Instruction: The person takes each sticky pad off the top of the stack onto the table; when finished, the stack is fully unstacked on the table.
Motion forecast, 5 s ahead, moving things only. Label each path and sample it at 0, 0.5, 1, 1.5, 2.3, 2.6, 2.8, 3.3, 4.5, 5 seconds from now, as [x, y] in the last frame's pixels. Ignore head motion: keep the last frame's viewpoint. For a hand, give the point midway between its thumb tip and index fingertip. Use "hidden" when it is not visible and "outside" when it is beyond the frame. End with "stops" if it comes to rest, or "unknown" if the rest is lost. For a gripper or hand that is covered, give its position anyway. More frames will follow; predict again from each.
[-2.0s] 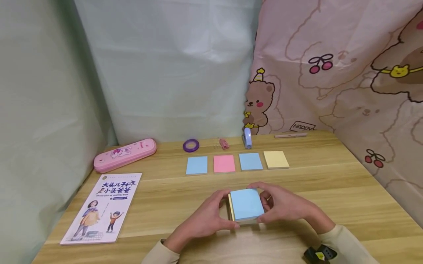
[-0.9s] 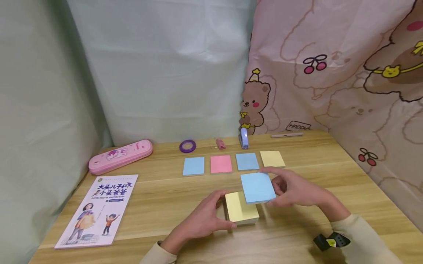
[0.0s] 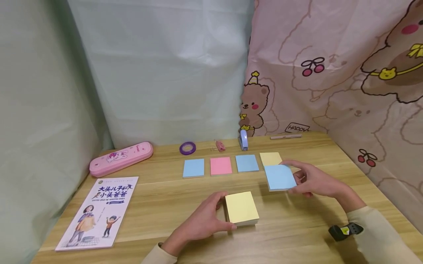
right hand: [277, 179] [280, 181] [280, 182] [279, 183] [278, 183] [278, 183] [279, 180] [253, 192] [242, 209] [244, 209]

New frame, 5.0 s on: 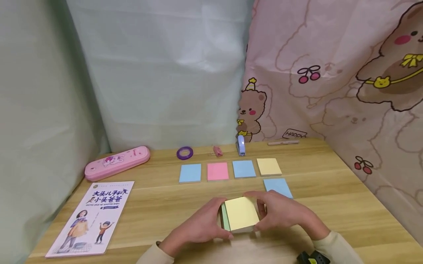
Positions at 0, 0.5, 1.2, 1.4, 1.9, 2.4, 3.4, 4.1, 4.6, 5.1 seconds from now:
yellow sticky pad: [242, 213] [253, 192] [250, 186] [250, 189] stops
right hand: [240, 215] [252, 193] [249, 186] [249, 189] [249, 192] [249, 192] [246, 196] [236, 223] stops

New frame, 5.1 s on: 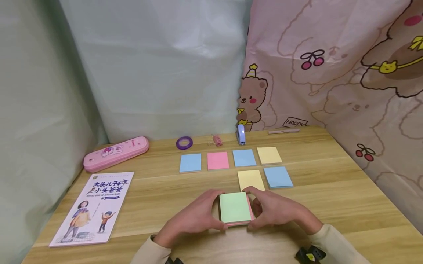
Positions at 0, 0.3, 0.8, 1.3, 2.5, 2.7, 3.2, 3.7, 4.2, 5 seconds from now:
green sticky pad: [235, 208] [234, 207] [232, 208] [230, 208] [217, 181] stops
left hand: [220, 211] [220, 212] [218, 213] [215, 212] [203, 186] [204, 187] [205, 188] [206, 189] [204, 185] [221, 214]

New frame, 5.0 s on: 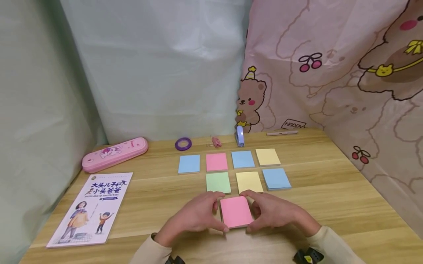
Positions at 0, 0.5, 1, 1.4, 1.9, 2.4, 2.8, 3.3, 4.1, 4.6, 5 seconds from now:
pink sticky pad: [236, 212] [236, 212] [236, 212] [235, 209] [233, 209] [233, 209] [232, 209] [229, 208] [199, 190] [187, 186] [187, 186]
left hand: [220, 214] [222, 217] [223, 218] [222, 218] [219, 218] [217, 219] [215, 220] [214, 216] [186, 196] [173, 194] [174, 194]

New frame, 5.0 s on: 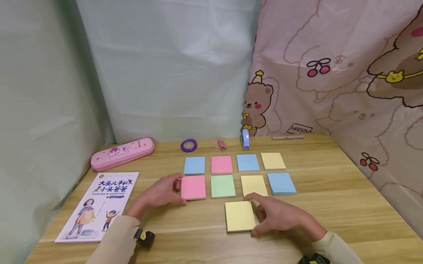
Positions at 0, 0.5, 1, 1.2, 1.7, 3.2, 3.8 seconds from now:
left hand: [179, 194] [179, 194] [178, 196] [178, 196] [178, 194] [224, 225] [226, 226]

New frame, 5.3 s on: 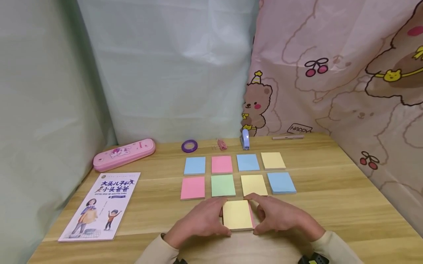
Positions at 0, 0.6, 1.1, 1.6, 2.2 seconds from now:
yellow sticky pad: [237, 215] [233, 214] [214, 212] [194, 214] [193, 216]
left hand: [222, 225] [219, 223] [200, 220] [180, 222] [178, 220]

